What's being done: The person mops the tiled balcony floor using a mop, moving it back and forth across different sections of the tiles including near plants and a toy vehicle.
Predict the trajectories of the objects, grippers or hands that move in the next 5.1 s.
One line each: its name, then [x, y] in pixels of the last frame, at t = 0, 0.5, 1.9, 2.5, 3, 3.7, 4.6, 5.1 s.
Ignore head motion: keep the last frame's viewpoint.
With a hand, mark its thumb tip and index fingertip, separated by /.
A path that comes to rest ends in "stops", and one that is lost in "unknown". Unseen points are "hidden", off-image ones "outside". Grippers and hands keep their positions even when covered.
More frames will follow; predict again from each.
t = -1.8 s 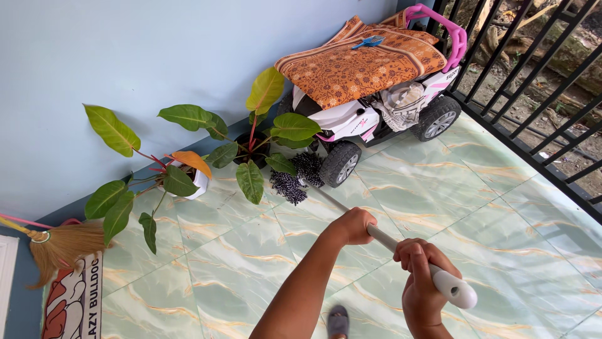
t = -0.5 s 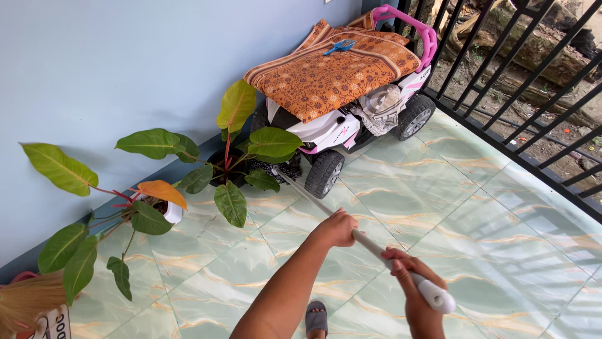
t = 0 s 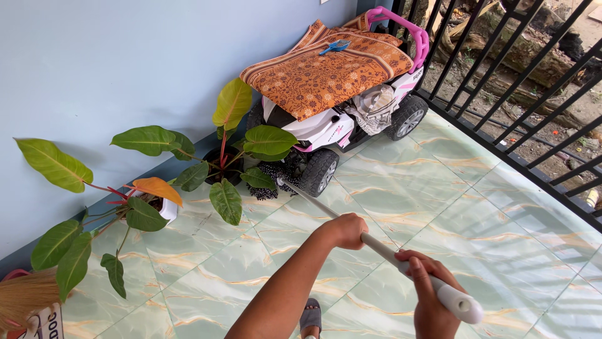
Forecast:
string mop with gray handle: [320, 205] [292, 181] [296, 215] [297, 276] [335, 277] [187, 240] [159, 240] [171, 299]
left hand: [358, 238]/[357, 242] [325, 212]/[320, 211] [346, 226]/[340, 229] [355, 269]/[347, 272] [407, 278]/[396, 283] [243, 257]/[240, 256] [216, 253]/[215, 251] [251, 299]/[252, 298]
right hand: [413, 259]/[404, 261] [332, 237]/[332, 238] [404, 229]/[397, 242] [435, 289]/[437, 308] [522, 301]/[517, 330] [239, 295]/[234, 294] [199, 287]/[194, 283] outside

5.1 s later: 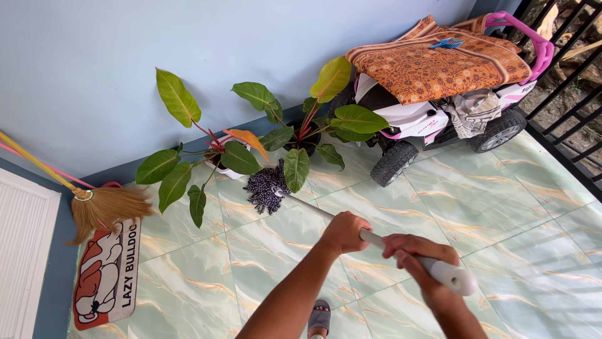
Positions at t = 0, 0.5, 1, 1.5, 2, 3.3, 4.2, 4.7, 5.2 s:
string mop with gray handle: [318, 211] [277, 174] [273, 159] [310, 174] [280, 188] [364, 206] [327, 249] [240, 270] [288, 293]
left hand: [369, 236]/[368, 236] [306, 206]/[305, 204] [308, 194]/[297, 181] [351, 206]/[346, 202] [325, 201]/[322, 202] [415, 218]/[408, 222] [391, 255]/[388, 251] [295, 268]/[294, 269] [341, 274]/[337, 276]
right hand: [404, 254]/[396, 258] [303, 225]/[307, 224] [293, 205]/[297, 202] [382, 210]/[375, 207] [367, 188]/[360, 196] [494, 221]/[479, 230] [498, 259]/[490, 290] [335, 290]/[334, 311] [411, 299]/[416, 326]

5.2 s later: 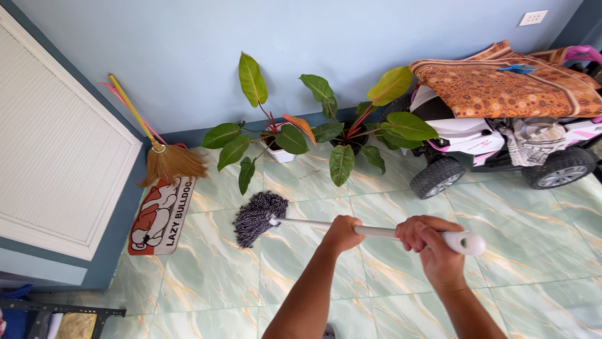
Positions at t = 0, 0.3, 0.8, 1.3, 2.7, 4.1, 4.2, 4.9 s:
string mop with gray handle: [316, 223] [386, 226] [458, 249] [363, 271] [449, 247] [346, 319] [338, 324] outside
left hand: [363, 232]/[359, 234] [434, 243]/[426, 243] [525, 273]/[517, 272] [422, 290]/[416, 289] [495, 259]/[486, 263] [399, 320]/[396, 326] [390, 325]/[386, 332] outside
right hand: [420, 227]/[420, 248] [528, 256]/[528, 280] outside [557, 327]/outside outside outside outside outside

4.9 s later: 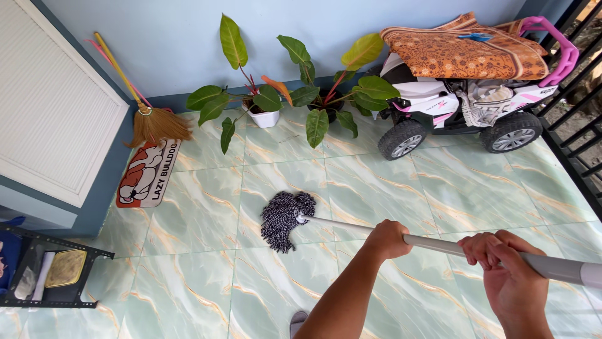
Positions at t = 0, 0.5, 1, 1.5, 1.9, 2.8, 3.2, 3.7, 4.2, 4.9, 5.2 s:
string mop with gray handle: [352, 227] [322, 222] [322, 231] [326, 236] [327, 229] [327, 169] [326, 155] [319, 144] [321, 155] [317, 149] [317, 147]
left hand: [406, 242]/[402, 246] [359, 234]/[362, 234] [363, 242]/[364, 244] [364, 251]/[362, 253] [363, 247]/[364, 247] [358, 200]/[353, 200] [355, 191]/[356, 190] [347, 177]/[347, 175] [355, 182]/[353, 182] [352, 180]/[351, 176] [353, 179]/[353, 176]
right hand: [493, 241]/[497, 264] [417, 249]/[423, 258] [422, 253]/[429, 271] [413, 278]/[423, 293] [419, 279]/[424, 292] [370, 206]/[370, 215] [372, 187]/[371, 195] [349, 169]/[351, 178] [370, 178]/[372, 185] [372, 165]/[371, 171] [379, 165]/[376, 172]

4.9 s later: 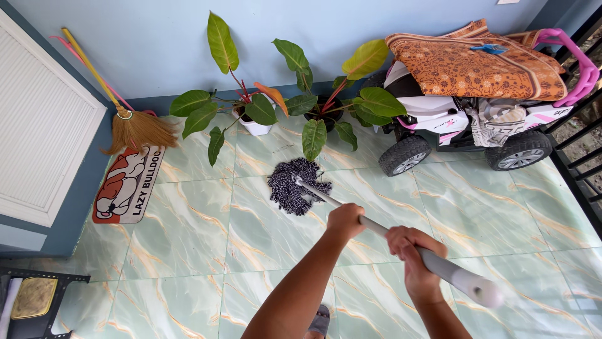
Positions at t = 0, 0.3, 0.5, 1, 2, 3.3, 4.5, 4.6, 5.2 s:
string mop with gray handle: [326, 198] [326, 193] [337, 205] [350, 175] [369, 158] [357, 189] [312, 205] [314, 217] [241, 211]
left hand: [363, 224]/[361, 219] [364, 222]/[363, 218] [386, 235]/[382, 232] [374, 205]/[377, 202] [402, 191]/[398, 190] [412, 223]/[406, 224] [365, 220]/[359, 219] [375, 222]/[369, 225] [293, 218]/[291, 219]
right hand: [402, 243]/[402, 252] [410, 240]/[407, 250] [455, 255]/[454, 269] [400, 222]/[403, 231] [426, 196]/[418, 202] [476, 220]/[473, 239] [414, 213]/[416, 226] [432, 209]/[434, 221] [316, 208]/[317, 218]

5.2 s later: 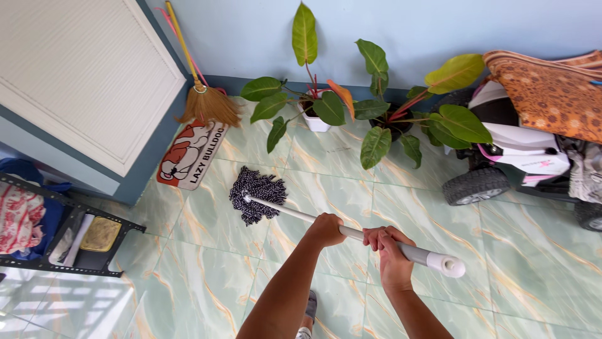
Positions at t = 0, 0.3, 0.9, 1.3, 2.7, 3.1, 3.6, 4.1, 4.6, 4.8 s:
string mop with gray handle: [297, 215] [299, 214] [258, 208] [287, 222] [123, 208] [90, 206] [100, 194] [93, 185] [85, 185] [85, 185]
left hand: [345, 234]/[342, 234] [366, 227]/[357, 226] [314, 233]/[311, 231] [361, 224]/[354, 228] [184, 214]/[182, 211] [153, 206]/[142, 207] [168, 209]/[163, 208] [162, 184]/[157, 188] [150, 193]/[150, 188] [151, 193]/[147, 192]
right hand: [383, 236]/[384, 248] [416, 206]/[415, 219] [342, 223]/[340, 234] [409, 200]/[410, 216] [155, 210]/[159, 211] [111, 229]/[107, 215] [114, 207]/[122, 207] [110, 186]/[112, 189] [96, 186]/[97, 188] [97, 187]/[99, 187]

